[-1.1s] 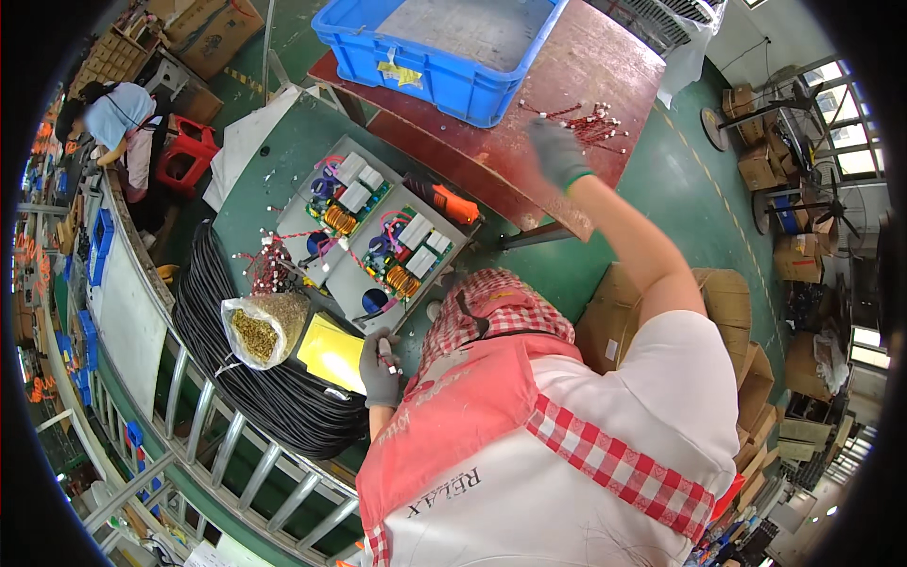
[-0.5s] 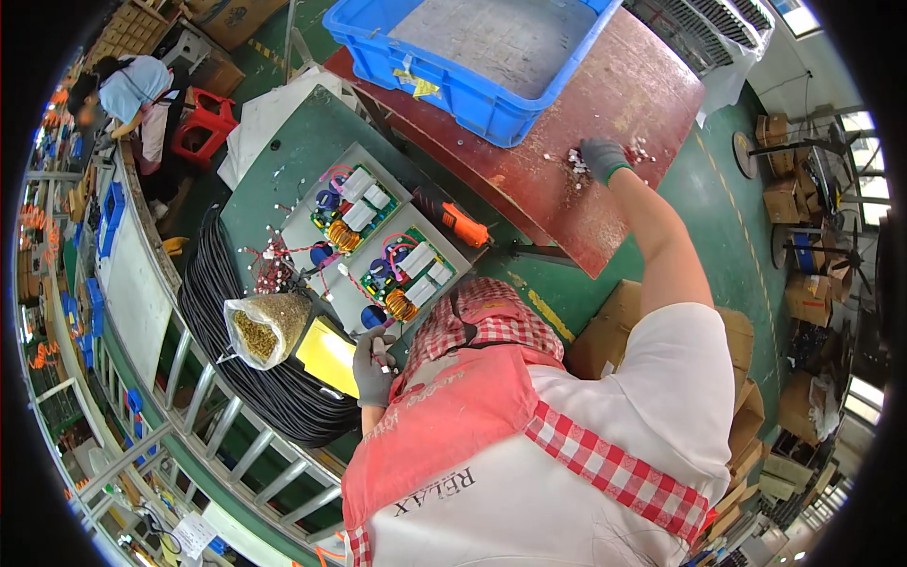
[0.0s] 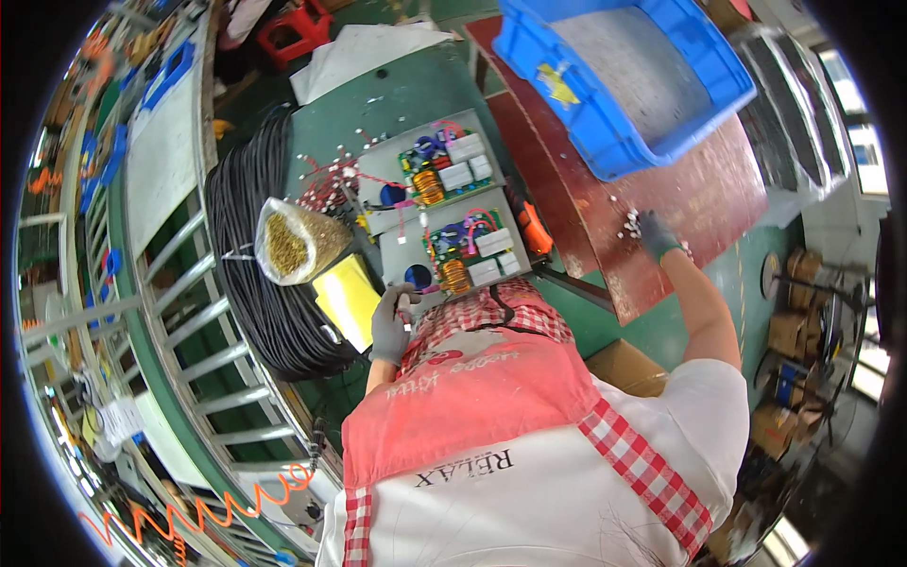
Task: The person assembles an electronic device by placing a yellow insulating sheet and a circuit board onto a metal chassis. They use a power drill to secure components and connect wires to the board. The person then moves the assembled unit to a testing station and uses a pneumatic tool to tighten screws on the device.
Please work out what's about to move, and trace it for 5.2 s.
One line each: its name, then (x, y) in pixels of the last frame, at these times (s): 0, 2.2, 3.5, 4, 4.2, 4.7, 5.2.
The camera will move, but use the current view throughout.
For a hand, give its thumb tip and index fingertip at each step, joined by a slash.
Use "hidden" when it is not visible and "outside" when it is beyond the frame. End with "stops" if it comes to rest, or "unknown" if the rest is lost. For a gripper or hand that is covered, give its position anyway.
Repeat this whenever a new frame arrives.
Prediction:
bunch of red wires with white connectors: (645, 230) (367, 116) stops
left hand: (404, 295)/(411, 290) (412, 281)/(396, 251) (406, 293)/(412, 284) (408, 300)/(415, 299) (414, 300)/(421, 301) (420, 305)/(428, 304) (423, 303)/(431, 301)
right hand: (646, 230)/(642, 220) (376, 307)/(370, 291) (412, 298)/(410, 289) (420, 302)/(414, 296) (423, 307)/(420, 299) (465, 258)/(467, 252) (461, 271)/(457, 269)

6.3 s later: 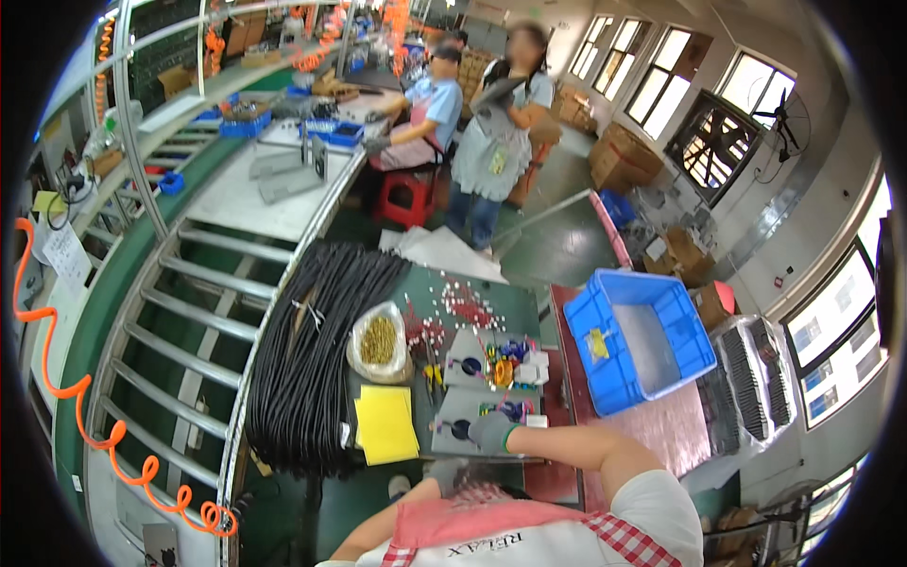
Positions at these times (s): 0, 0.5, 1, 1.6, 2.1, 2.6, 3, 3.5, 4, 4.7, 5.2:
grey metal panel with circuit board: (486, 421) (479, 422) (480, 424) (414, 490) (372, 561) outside outside outside hidden hidden hidden
grey metal panel with circuit board: (493, 363) (493, 363) (493, 363) (487, 364) (509, 362) outside hidden hidden (99, 490) stops
left hand: (464, 460)/(466, 465) (487, 458)/(495, 456) (479, 456)/(485, 454) (429, 454)/(435, 451) (376, 519)/(383, 513) outside outside outside unknown
right hand: (482, 441)/(483, 438) (490, 422)/(483, 418) (516, 340)/(525, 335) (510, 344)/(515, 348) (514, 353)/(527, 349) (379, 562)/(359, 553) unknown

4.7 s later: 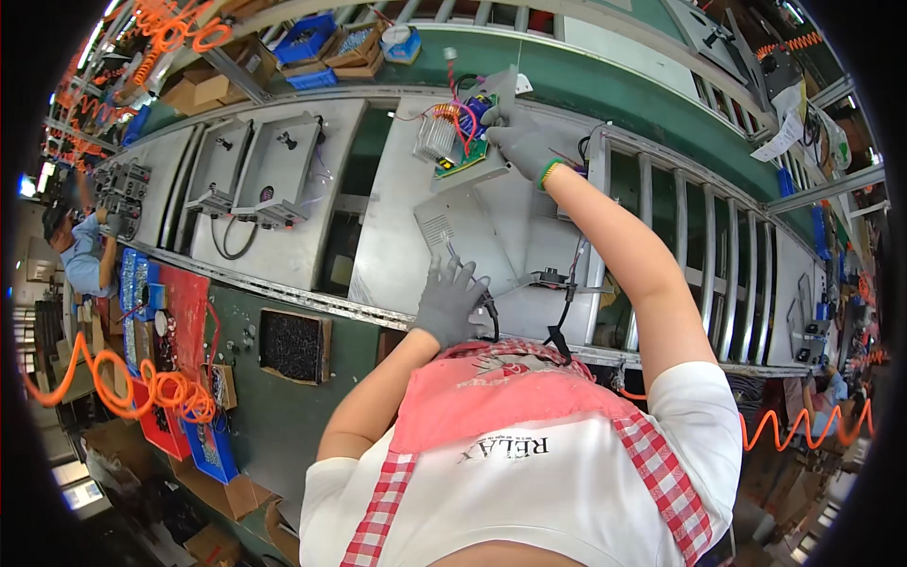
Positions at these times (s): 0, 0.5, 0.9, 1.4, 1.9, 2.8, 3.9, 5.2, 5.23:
grey metal panel with circuit board: (468, 130) (460, 207) stops
grey metal panel with circuit board: (590, 167) (590, 167) (590, 167) (588, 176) (590, 221) (562, 227) (574, 244) stops
grey metal chassis with black power cord: (463, 241) (440, 234) (446, 241) stops
grey metal chassis with black power cord: (556, 248) (556, 248) (556, 248) (555, 231) (554, 236) (540, 242) (555, 281) stops
left hand: (476, 298)/(484, 270) (459, 287)/(453, 251) (400, 223)/(399, 215) (562, 281)/(575, 260) (555, 295)/(552, 281) (554, 302)/(550, 284) (284, 326)/(281, 324) (647, 304)/(634, 320) (648, 315)/(633, 330)
right hand: (493, 134)/(488, 130) (465, 241)/(466, 237) (461, 258)/(462, 252) (590, 177)/(608, 161) (596, 246)/(609, 221) (572, 272)/(575, 233) (602, 337)/(614, 328) (581, 459)/(591, 443) (571, 452)/(582, 438)

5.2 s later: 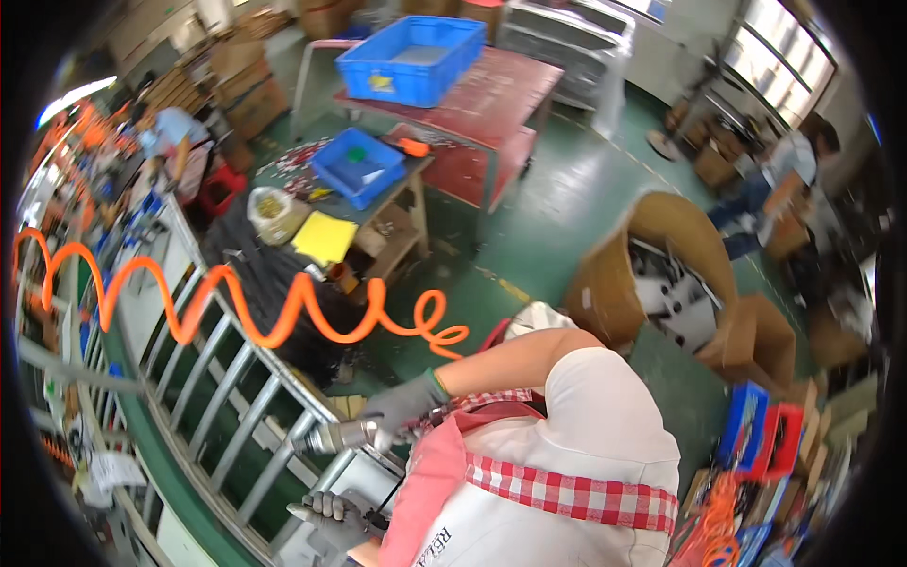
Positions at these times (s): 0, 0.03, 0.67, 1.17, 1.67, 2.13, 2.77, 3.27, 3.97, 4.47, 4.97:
grey metal chassis with black power cord: (360, 534) (360, 534) (360, 534) (360, 534) (360, 534) (365, 537) (357, 543) (349, 548) (343, 552) outside outside
silver pneumatic screwdriver: (347, 435) (355, 443) (388, 475) (355, 462) (378, 442) (389, 455) (389, 460) (390, 461) (391, 464) (382, 467) (379, 499)
left hand: (287, 509)/(302, 503) (288, 501)/(305, 497) (322, 514)/(335, 511) (359, 562)/(358, 544) outside (337, 549)/(355, 546) (329, 545)/(352, 546) (330, 546)/(352, 547) (329, 542)/(349, 546) outside (357, 551)/(362, 537)
right hand: (387, 445)/(373, 437) (395, 458)/(381, 447) (422, 481)/(417, 470) (369, 458)/(365, 465) (392, 440)/(388, 436) (402, 457)/(399, 444) (405, 465)/(396, 452) (405, 465)/(396, 452) (405, 469)/(396, 459) (397, 470)/(390, 456) (398, 494)/(385, 487)

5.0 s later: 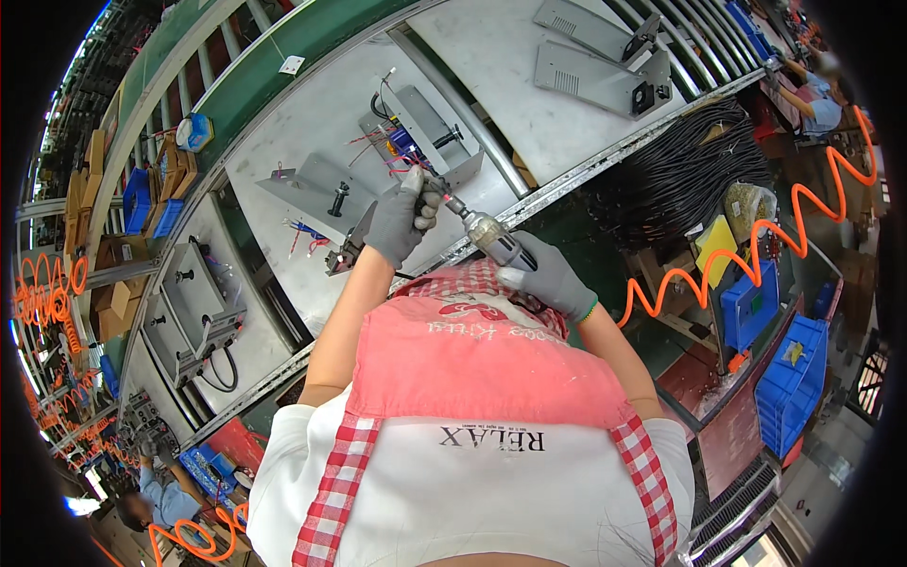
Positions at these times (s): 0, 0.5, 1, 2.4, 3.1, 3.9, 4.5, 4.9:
grey metal chassis with black power cord: (404, 157) (404, 157) (433, 173) (411, 158) stops
silver pneumatic screwdriver: (495, 240) (499, 244) (503, 230) (496, 225) (411, 296) (432, 261) stops
left hand: (415, 170)/(434, 183) (437, 180)/(443, 194) (434, 152)/(412, 175) (347, 204)/(361, 201) (334, 236)/(351, 241) (306, 191)/(313, 203) stops
right hand: (503, 275)/(504, 250) (506, 279)/(509, 256) (500, 256)/(509, 242) (493, 254)/(505, 243) (418, 335)/(431, 308) (431, 286)/(447, 269) (428, 281)/(444, 267) (428, 278)/(443, 265)

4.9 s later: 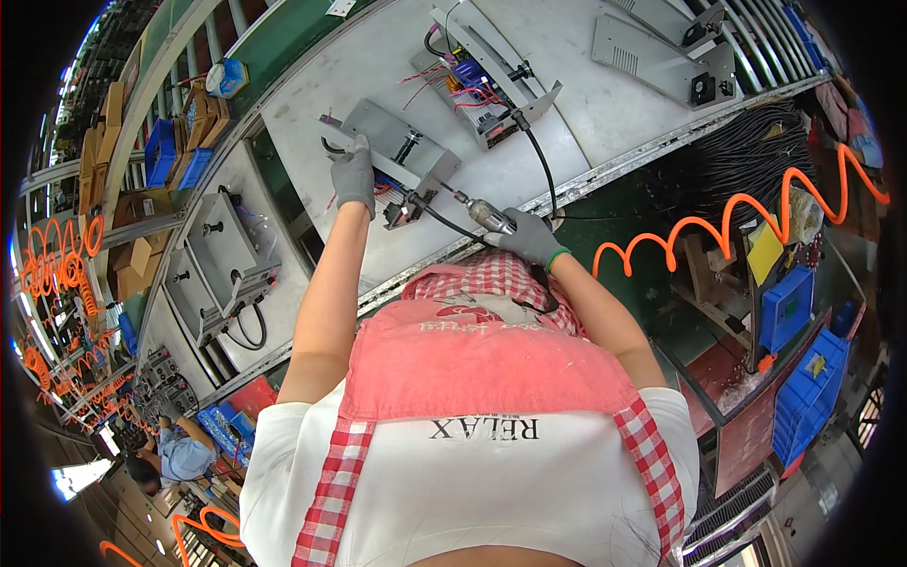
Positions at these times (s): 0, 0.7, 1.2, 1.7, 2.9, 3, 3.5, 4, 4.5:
grey metal panel with circuit board: (378, 164) (376, 163) (359, 153) (355, 185) (355, 178) (361, 169) (372, 148) stops
grey metal chassis with black power cord: (402, 194) (402, 193) (398, 173) (386, 210) (386, 213) (388, 202) (400, 177) stops
silver pneumatic screwdriver: (490, 217) (501, 223) (473, 231) (435, 241) (503, 224) (523, 216) (510, 233) (492, 223) (488, 222)
left hand: (361, 137)/(371, 155) (343, 176)/(347, 161) (388, 168)/(398, 173) (334, 218)/(357, 216) (354, 211)/(393, 218) (366, 182)/(389, 191) (420, 161)/(401, 186) (415, 163)/(402, 189) (413, 165)/(402, 189)
right hand: (490, 240)/(504, 227) (501, 255)/(511, 233) (478, 274)/(489, 242) (447, 260)/(450, 238) (512, 236)/(505, 217) (532, 239)/(524, 219) (513, 263)/(522, 238) (492, 251)/(508, 235) (490, 239)/(497, 234)

